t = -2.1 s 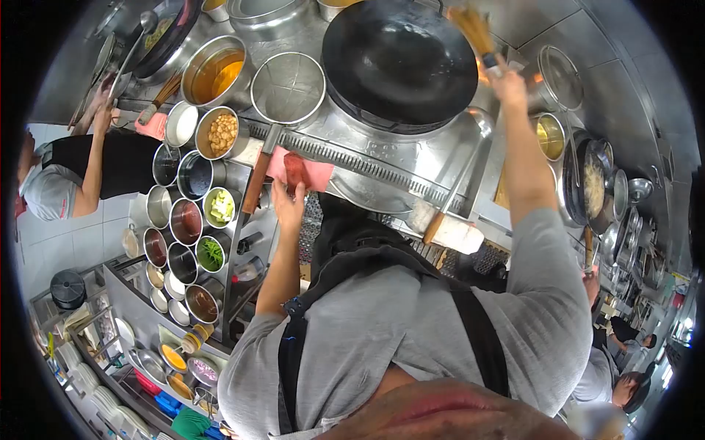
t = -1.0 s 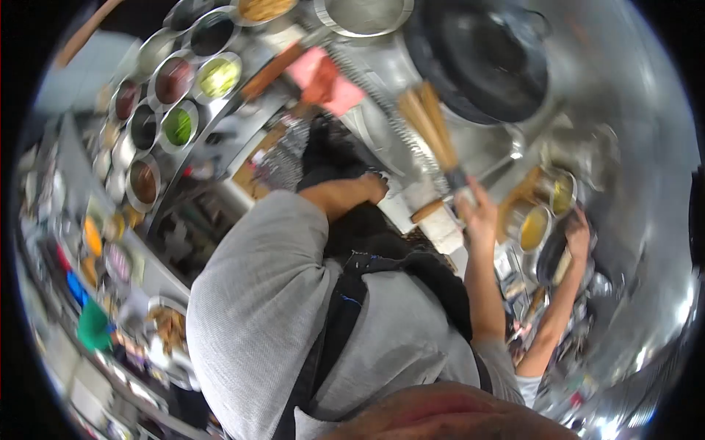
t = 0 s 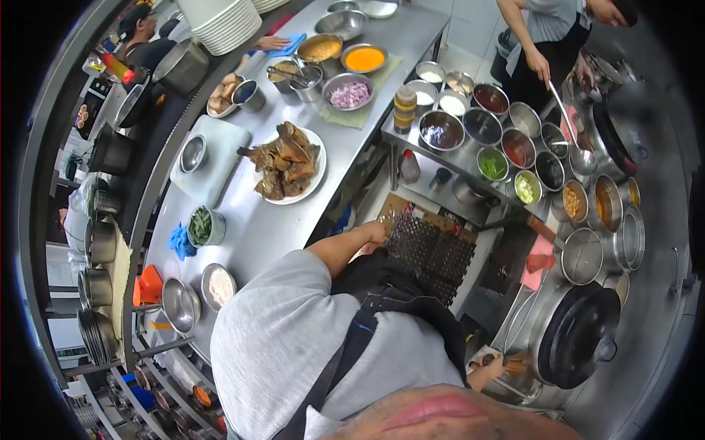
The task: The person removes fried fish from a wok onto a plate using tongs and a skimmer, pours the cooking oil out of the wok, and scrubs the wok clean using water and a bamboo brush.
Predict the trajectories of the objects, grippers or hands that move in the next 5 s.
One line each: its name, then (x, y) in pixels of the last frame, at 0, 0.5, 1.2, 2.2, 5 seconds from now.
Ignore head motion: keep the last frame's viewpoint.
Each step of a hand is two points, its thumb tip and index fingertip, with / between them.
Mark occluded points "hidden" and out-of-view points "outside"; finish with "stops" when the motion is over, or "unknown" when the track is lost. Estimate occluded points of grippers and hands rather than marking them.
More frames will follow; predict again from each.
white plate of fried fish: (289, 165) (289, 165) (289, 165) (280, 152) (274, 127)
left hand: (381, 239)/(380, 236) (354, 260)/(353, 255) (347, 218)/(345, 214) (286, 189)/(286, 186) (357, 287)/(357, 288)
right hand: (501, 353)/(500, 357) (506, 326)/(515, 320) (480, 234)/(480, 229) (451, 201)/(452, 197) unknown

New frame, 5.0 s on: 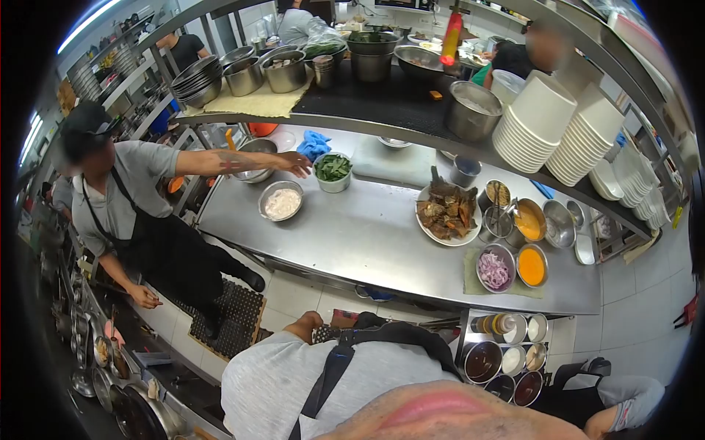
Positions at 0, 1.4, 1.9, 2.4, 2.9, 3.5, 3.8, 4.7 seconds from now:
left hand: (319, 327)/(318, 328) (321, 302)/(320, 307) (317, 305)/(317, 309) (311, 325)/(308, 328) (316, 349)/(314, 351) (309, 350)/(305, 351) (286, 371)/(286, 371) (329, 392)/(331, 393)

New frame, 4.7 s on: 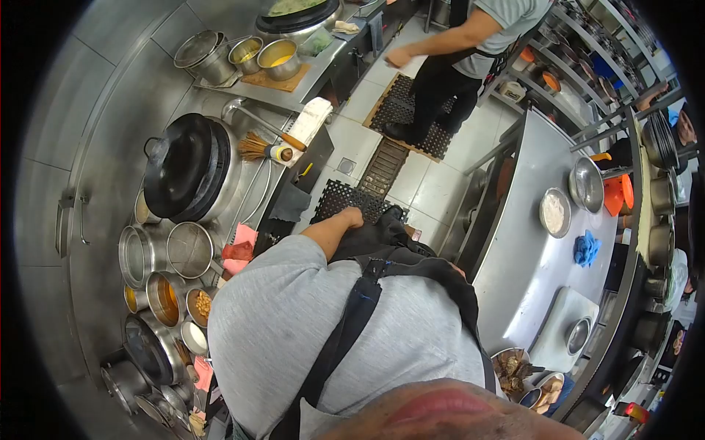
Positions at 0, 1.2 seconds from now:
left hand: (355, 224)/(352, 225) (358, 201)/(357, 204)
right hand: (442, 268)/(444, 262) (465, 214)/(465, 210)

